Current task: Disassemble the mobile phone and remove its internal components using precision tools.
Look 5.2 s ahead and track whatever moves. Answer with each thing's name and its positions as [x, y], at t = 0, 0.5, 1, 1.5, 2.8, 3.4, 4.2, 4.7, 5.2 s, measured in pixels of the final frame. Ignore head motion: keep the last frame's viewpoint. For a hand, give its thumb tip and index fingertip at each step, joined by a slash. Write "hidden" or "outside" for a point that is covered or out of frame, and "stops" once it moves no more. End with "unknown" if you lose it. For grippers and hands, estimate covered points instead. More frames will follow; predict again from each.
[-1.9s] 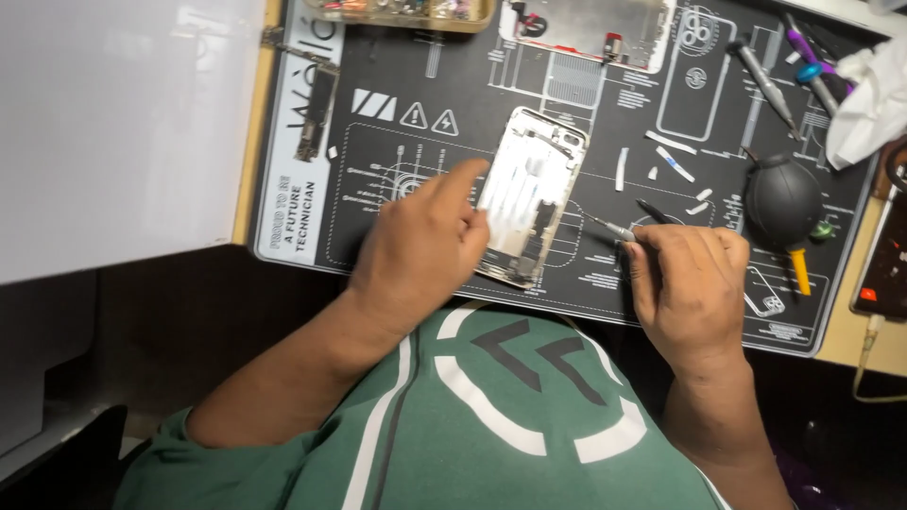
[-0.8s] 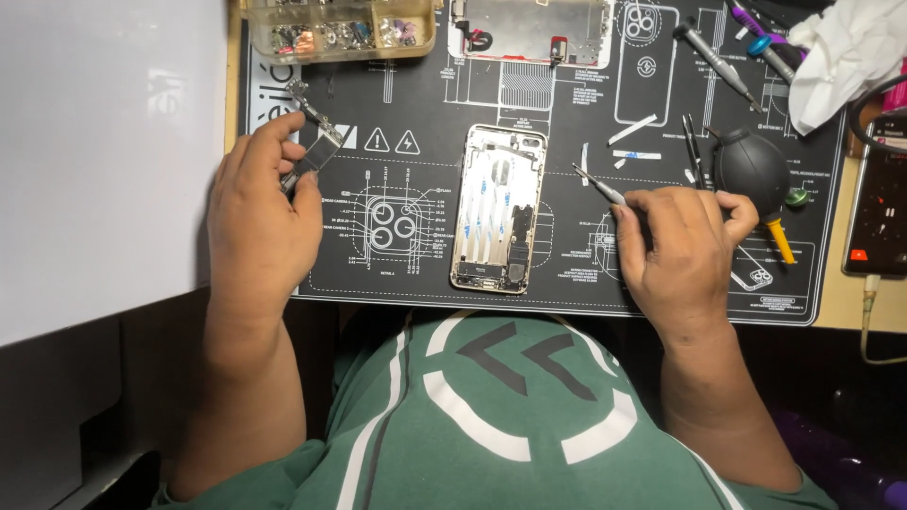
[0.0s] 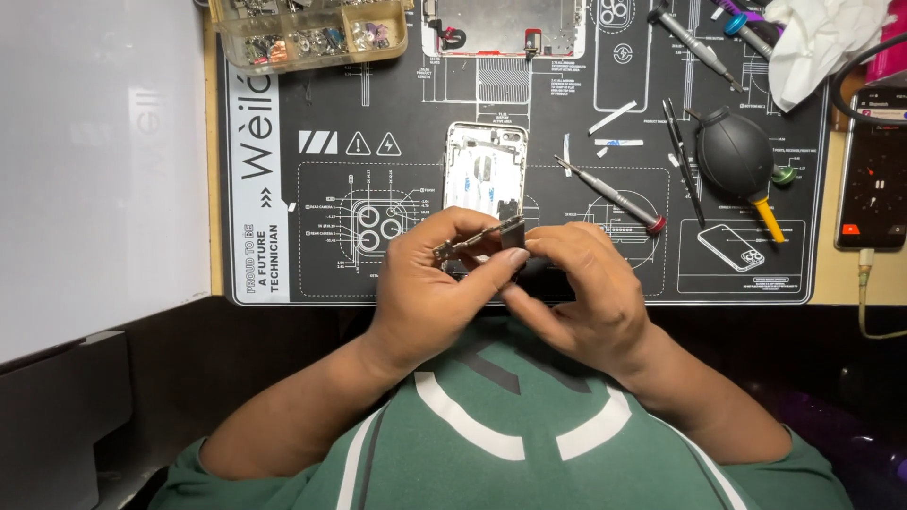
open phone housing: [483, 191] [483, 191] [487, 210] [449, 210] [476, 204] [474, 198] [474, 197] [475, 198] [466, 197]
phone logic board: [489, 238] [556, 229] [598, 208] [587, 202] [589, 196] [593, 192] [586, 192] [575, 179] [495, 166]
left hand: [515, 253]/[507, 243] [460, 262]/[463, 164] [444, 273]/[456, 230] [447, 293]/[426, 245] [438, 218]/[394, 185] [508, 234]/[509, 196] [499, 241]/[498, 236] [424, 200]/[393, 168] [428, 207]/[413, 188]
right hand: [506, 282]/[533, 246] [568, 249]/[578, 227] [610, 236]/[618, 227] [602, 232]/[612, 229] [606, 227]/[616, 224] [605, 227]/[620, 217] [602, 225]/[615, 220] [593, 212]/[604, 205] [517, 194]/[525, 196]

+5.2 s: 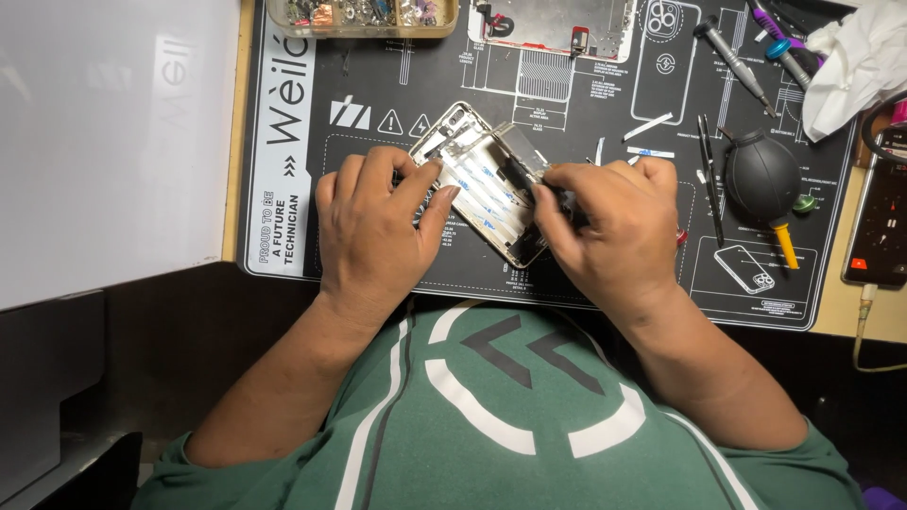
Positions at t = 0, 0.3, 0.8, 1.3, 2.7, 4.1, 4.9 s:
phone logic board: [522, 154] [490, 150] [489, 149] [491, 150] [490, 150] [496, 159] [500, 147]
left hand: [449, 189]/[437, 168] [448, 192]/[437, 175] [449, 192]/[437, 172] [454, 192]/[437, 170] [481, 188]/[476, 148] [476, 187]/[487, 145] [515, 230]/[496, 137]
right hand: [542, 185]/[548, 187] [514, 179]/[515, 175] [520, 176]/[506, 174] [515, 178]/[506, 177] [497, 192]/[501, 164] [549, 236]/[545, 207] [521, 246]/[522, 210]

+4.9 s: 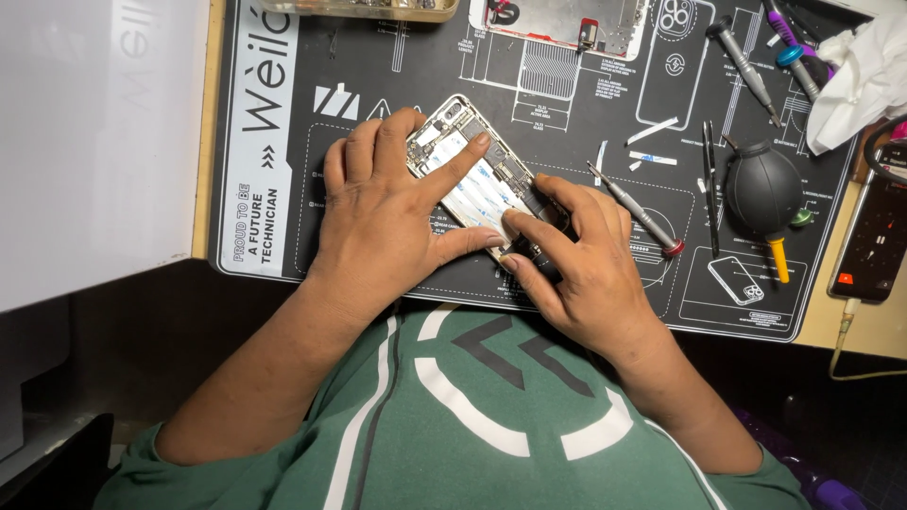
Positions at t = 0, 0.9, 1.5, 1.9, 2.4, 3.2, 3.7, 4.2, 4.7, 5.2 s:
left hand: [503, 238]/[486, 139] [501, 251]/[490, 135] [504, 248]/[491, 136] [502, 248]/[493, 134] [502, 244]/[491, 133] [501, 242]/[490, 130] [500, 241]/[490, 129] [500, 241]/[489, 130] [499, 256]/[485, 134] [501, 257]/[483, 135]
right hand: [508, 256]/[511, 218] [541, 231]/[547, 202] [539, 232]/[531, 213] [557, 222]/[567, 194] [561, 222]/[555, 206] [581, 225]/[575, 202] [557, 221]/[558, 206] [559, 226]/[567, 227] [570, 231]/[559, 197] [545, 212]/[511, 175]

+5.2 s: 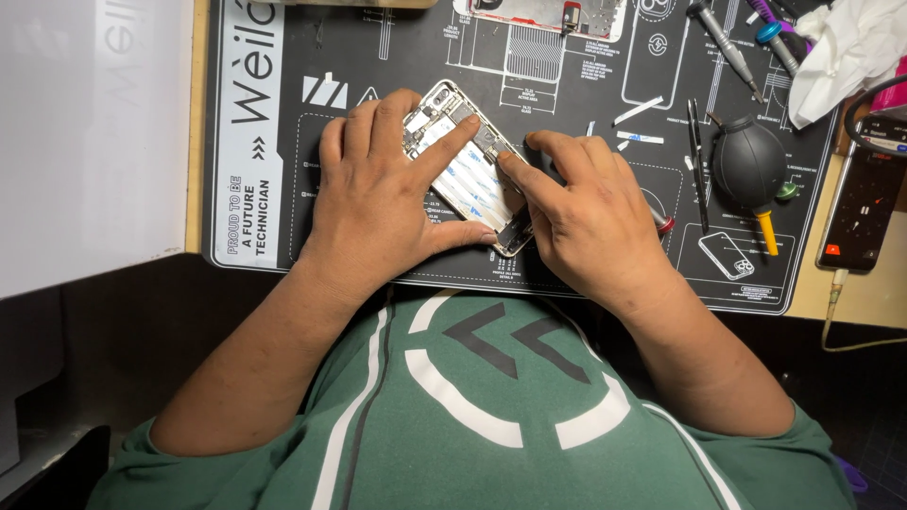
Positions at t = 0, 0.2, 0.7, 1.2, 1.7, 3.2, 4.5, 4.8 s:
left hand: [497, 240]/[474, 117] [495, 238]/[475, 119] [497, 240]/[465, 113] [494, 238]/[462, 117] [489, 240]/[466, 124] [516, 229]/[492, 146] [512, 255]/[504, 146] [509, 258]/[503, 147]
right hand: [539, 193]/[504, 156] [527, 191]/[506, 158] [525, 190]/[497, 159] [506, 185]/[491, 162] [492, 190]/[487, 159] [570, 198]/[558, 157] [751, 180]/[804, 134] [727, 188]/[771, 137]

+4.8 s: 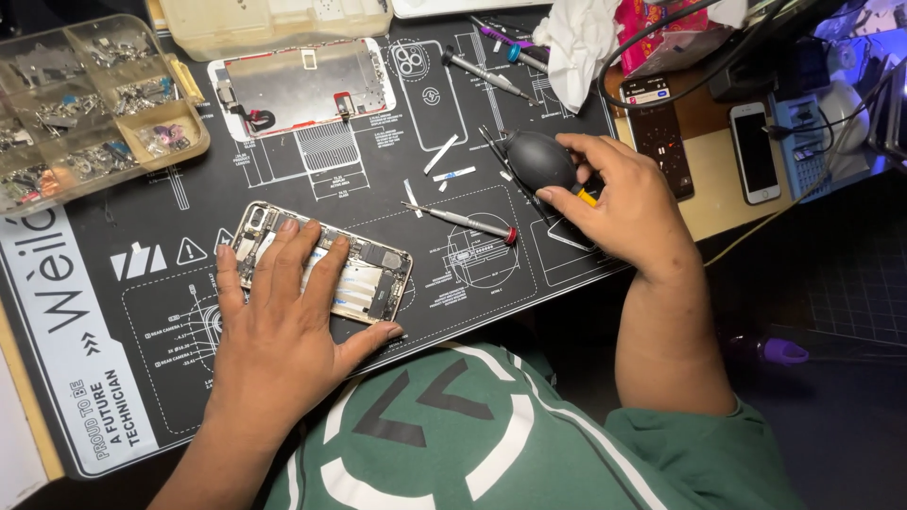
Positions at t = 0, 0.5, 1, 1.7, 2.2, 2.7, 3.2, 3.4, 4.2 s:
black rubber air blower: [541, 162] [544, 76] [563, 50] [545, 87] stops
green-capped silver screwdriver: [553, 179] [553, 179] [553, 179] [504, 159] [480, 157] [411, 32] [386, 84] [382, 90] [390, 97]
right hand: [546, 193]/[557, 142] [550, 104]/[568, 54] [568, 86]/[591, 42] [530, 156]/[542, 161] [533, 112]/[512, 87] [419, 67]/[421, 61] [395, 89]/[399, 89] [393, 94]/[397, 94] [401, 99]/[403, 98]

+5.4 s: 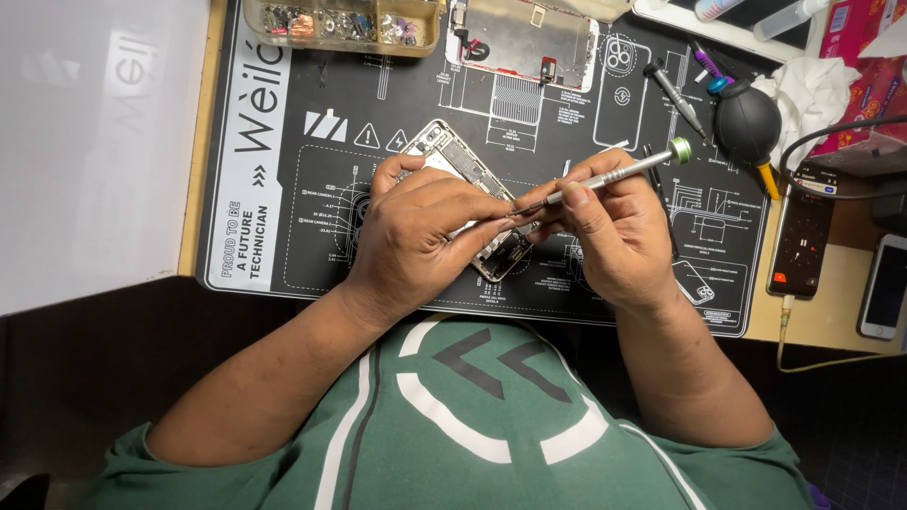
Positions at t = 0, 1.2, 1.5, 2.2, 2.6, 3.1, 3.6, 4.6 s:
green-capped silver screwdriver: [607, 178] [604, 194] [605, 193] [558, 169] [542, 171] [536, 178] [509, 170] [489, 182]
left hand: [510, 220]/[505, 215] [507, 217]/[496, 228] [508, 217]/[497, 229] [475, 238]/[466, 245] [459, 221]/[455, 232] [465, 223]/[460, 227] [463, 222]/[464, 223] [450, 222]/[451, 229]
right hand: [574, 190]/[573, 188] [565, 204]/[564, 202] [566, 204]/[565, 201] [520, 173]/[519, 178] [506, 180]/[504, 186] [499, 188]/[507, 182] [498, 186]/[526, 129] [492, 173]/[548, 166]

